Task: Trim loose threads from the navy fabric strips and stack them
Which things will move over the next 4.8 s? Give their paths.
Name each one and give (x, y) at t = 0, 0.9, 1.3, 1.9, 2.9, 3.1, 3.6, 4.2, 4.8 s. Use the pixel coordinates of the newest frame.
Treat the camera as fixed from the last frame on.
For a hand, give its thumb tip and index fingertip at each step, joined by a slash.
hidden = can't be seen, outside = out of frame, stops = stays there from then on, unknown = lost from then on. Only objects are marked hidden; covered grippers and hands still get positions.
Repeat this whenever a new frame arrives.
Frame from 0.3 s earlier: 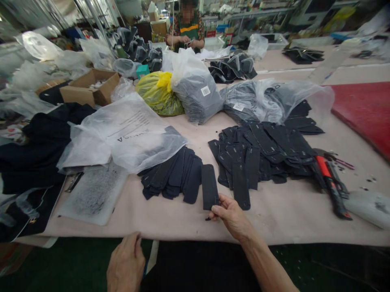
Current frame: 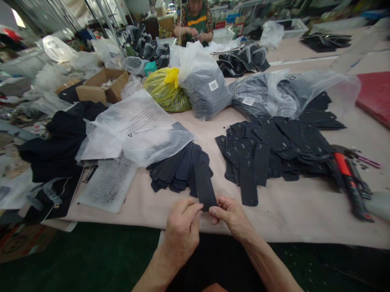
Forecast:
navy fabric strip: (205, 187) (206, 191) (202, 197) (204, 197) (201, 192) (201, 192) (201, 193) (208, 207) (219, 230)
left hand: (194, 212)/(200, 206) (205, 207)/(206, 202) (199, 198)/(193, 187) (201, 205)/(207, 204) (207, 209)/(213, 213) (207, 211)/(212, 217) (201, 202)/(204, 207) (176, 186)/(179, 191) (205, 198)/(202, 205)
right hand: (210, 208)/(211, 210) (217, 207)/(216, 214) (213, 213)/(213, 214) (214, 212)/(215, 216) (212, 214)/(213, 219) (212, 215)/(214, 222) (215, 211)/(216, 217) (234, 223)/(231, 224) (214, 216)/(210, 214)

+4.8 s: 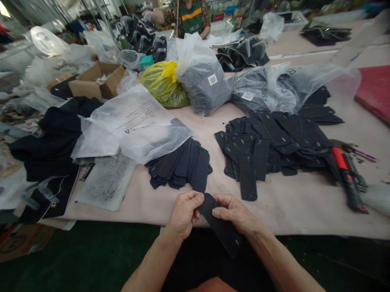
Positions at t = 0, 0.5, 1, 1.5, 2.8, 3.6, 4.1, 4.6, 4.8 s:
navy fabric strip: (219, 225) (221, 228) (223, 230) (222, 230) (266, 184) stops
navy fabric strip: (201, 170) (201, 170) (201, 170) (201, 170) (204, 167) (209, 178) (255, 161) stops
navy fabric strip: hidden hidden hidden hidden hidden hidden (201, 169) (207, 170) (222, 170)
left hand: (205, 194)/(202, 201) (203, 198)/(207, 198) (207, 203)/(213, 203) (202, 200)/(207, 204) (200, 193)/(205, 193) (200, 183)/(201, 193) (197, 190)/(196, 192) (209, 192)/(211, 198) (208, 191)/(210, 196)
right hand: (215, 212)/(211, 210) (212, 211)/(214, 212) (212, 210)/(216, 214) (212, 210)/(215, 215) (204, 185)/(204, 182) (217, 189)/(218, 195) (218, 182)/(217, 178) (213, 181)/(214, 183) (227, 179)/(229, 181)

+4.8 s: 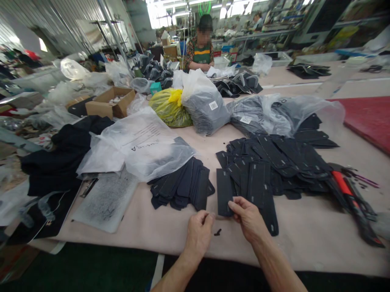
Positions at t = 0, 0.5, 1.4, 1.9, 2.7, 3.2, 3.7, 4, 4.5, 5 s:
navy fabric strip: (225, 191) (259, 179) stops
navy fabric strip: (202, 188) (202, 188) (214, 204) (231, 250) (232, 245) (232, 249) (291, 218) (288, 224) (274, 223) (289, 212)
left hand: (211, 214)/(213, 219) (199, 208)/(198, 214) (197, 194)/(199, 204) (208, 206)/(203, 217) (210, 218)/(215, 216) (191, 204)/(194, 208) (187, 212)/(190, 216) (196, 204)/(195, 203) (201, 204)/(197, 204) (204, 201)/(195, 212)
right hand: (230, 201)/(232, 203) (218, 202)/(216, 199) (225, 220)/(224, 224) (221, 224)/(216, 219) (221, 222)/(216, 218) (222, 222)/(215, 219) (243, 190)/(248, 178) (234, 194)/(235, 185) (279, 225)/(279, 214) (292, 201)/(290, 201)

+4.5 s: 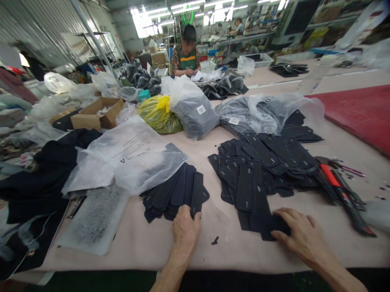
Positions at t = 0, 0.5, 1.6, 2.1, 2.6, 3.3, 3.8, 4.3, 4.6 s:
navy fabric strip: (272, 225) (284, 214) (264, 202) stops
navy fabric strip: (197, 193) (201, 195) (226, 231) (232, 216) (238, 202) (267, 235) (248, 254) (239, 260) (242, 268)
left hand: (196, 213)/(192, 213) (198, 210)/(191, 223) (206, 207)/(210, 200) unknown
right hand: (277, 227)/(276, 215) (285, 203)/(283, 202) (220, 220)/(209, 205) unknown

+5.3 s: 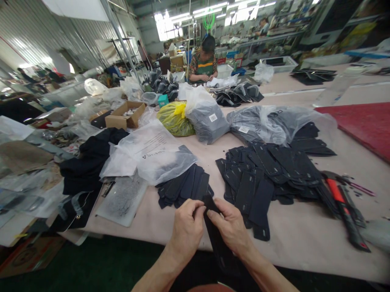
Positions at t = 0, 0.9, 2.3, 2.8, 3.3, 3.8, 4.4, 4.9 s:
navy fabric strip: (219, 241) (218, 229) (242, 213) (250, 202) stops
navy fabric strip: (202, 186) (202, 186) (202, 186) (201, 189) (210, 198) (219, 213) (218, 220) (216, 220)
left hand: (201, 207)/(207, 208) (200, 205)/(204, 205) (178, 214)/(180, 215) (194, 206)/(195, 207) (209, 214)/(204, 222) (202, 202)/(206, 203) (205, 198)/(209, 196) (205, 201)/(208, 205)
right hand: (210, 210)/(205, 213) (209, 207)/(210, 214) (233, 197)/(230, 192) (206, 204)/(205, 202) (211, 191)/(210, 193) (212, 196)/(209, 194) (210, 201)/(208, 199) (209, 202)/(206, 201)

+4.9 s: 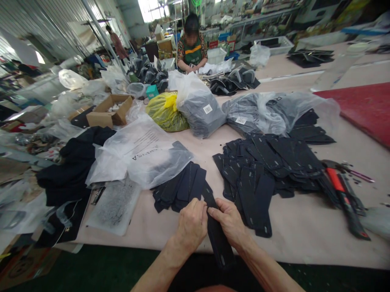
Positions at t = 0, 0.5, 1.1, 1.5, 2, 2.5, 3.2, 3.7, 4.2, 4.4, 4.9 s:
navy fabric strip: (218, 232) (229, 233) (249, 197) (249, 197) (249, 197) (249, 197) (249, 197) (249, 197) hidden hidden hidden
navy fabric strip: (197, 183) (197, 183) (197, 183) (196, 185) (198, 184) (200, 184) (211, 192) (225, 190) (249, 187) (250, 181) (250, 181)
left hand: (204, 208)/(207, 212) (176, 195)/(178, 198) (185, 212)/(186, 211) (189, 199)/(190, 194) (191, 200)/(191, 194) (197, 201)/(199, 197) (156, 244)/(154, 239) unknown
right hand: (208, 210)/(205, 208) (219, 208)/(215, 205) (204, 192)/(204, 190) (203, 195)/(201, 189) (203, 195)/(200, 189) (203, 193)/(200, 190) (210, 201)/(207, 195) (223, 201)/(218, 193) (251, 194)/(251, 187) (226, 191)/(228, 183) (211, 196)/(211, 195)

